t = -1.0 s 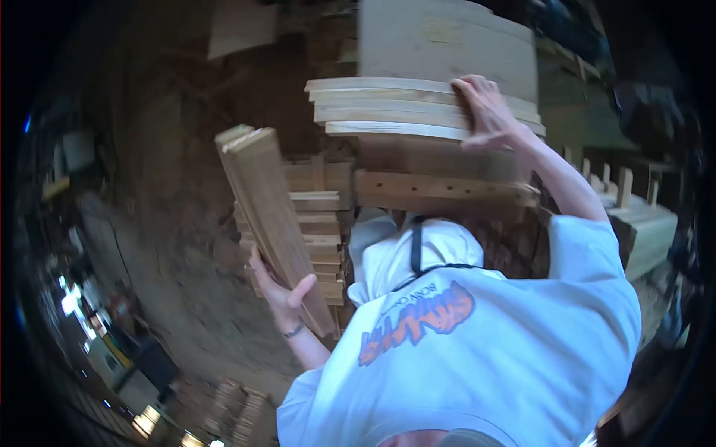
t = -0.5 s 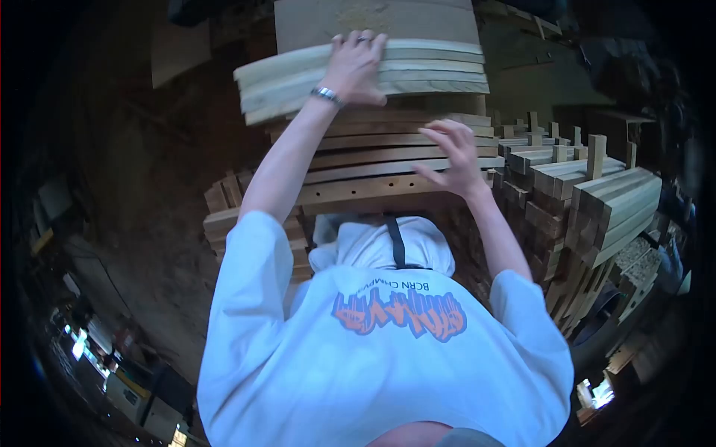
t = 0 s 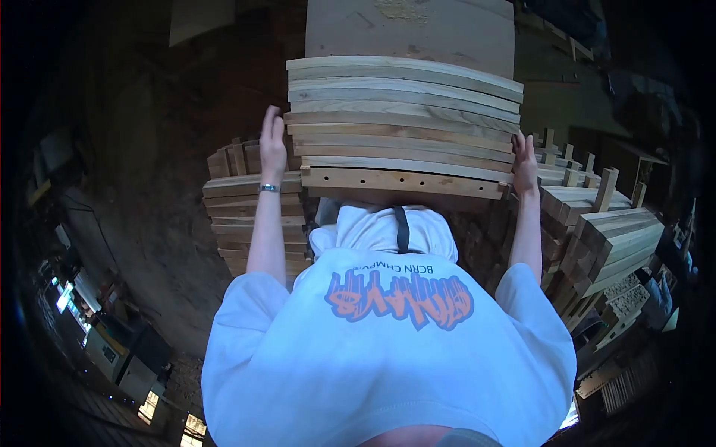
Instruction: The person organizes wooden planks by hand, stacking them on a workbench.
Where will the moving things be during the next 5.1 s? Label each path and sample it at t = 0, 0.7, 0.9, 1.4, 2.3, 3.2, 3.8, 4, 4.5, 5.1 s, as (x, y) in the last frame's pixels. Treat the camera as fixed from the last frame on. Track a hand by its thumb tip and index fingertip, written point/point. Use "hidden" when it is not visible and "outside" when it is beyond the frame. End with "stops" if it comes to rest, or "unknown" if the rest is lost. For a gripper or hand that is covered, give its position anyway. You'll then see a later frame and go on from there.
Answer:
bundle of pale wooden planks: (405, 89) (414, 87) (411, 87) (410, 85) (413, 93) outside outside outside outside (415, 51)
bundle of brownish wooden planks: (403, 143) (407, 141) (406, 142) (406, 142) (407, 134) outside outside outside outside (404, 103)
wooden sliding saw table: (409, 47) (409, 47) (409, 47) (409, 47) (415, 64) outside outside outside outside (413, 12)
left hand: (279, 117)/(279, 106) (290, 64)/(296, 57) (293, 59)/(298, 59) (297, 67)/(304, 73) (420, 110)/(411, 82) outside outside outside outside (433, 66)/(438, 33)
right hand: (529, 136)/(510, 124) (537, 96)/(516, 85) (523, 85)/(513, 85) (515, 99)/(503, 101) (397, 165)/(421, 146) outside outside outside outside (491, 83)/(514, 82)

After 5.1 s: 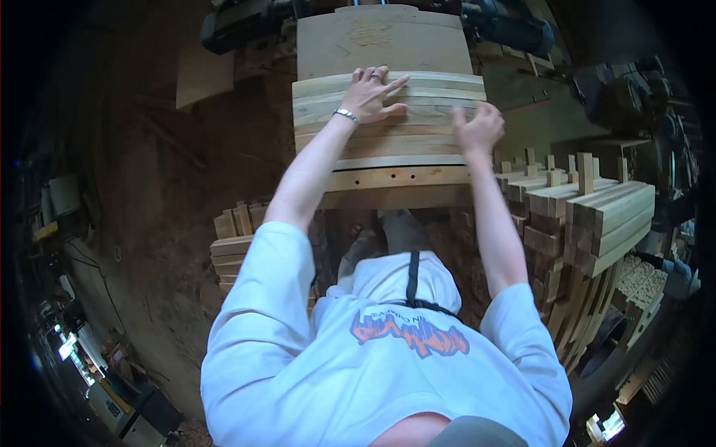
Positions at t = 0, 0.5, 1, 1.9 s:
bundle of pale wooden planks: (389, 97) (410, 111) (544, 252) (588, 351)
bundle of brownish wooden planks: (386, 143) (419, 180) (418, 176) (602, 320)
wooden sliding saw table: (384, 65) (383, 96) stops
left hand: (405, 106)/(405, 76) (385, 144)/(403, 88) (386, 202)/(413, 157) (560, 360)/(592, 293)
right hand: (456, 109)/(476, 103) (448, 131)/(464, 122) (493, 274)/(513, 235) (595, 366)/(597, 342)

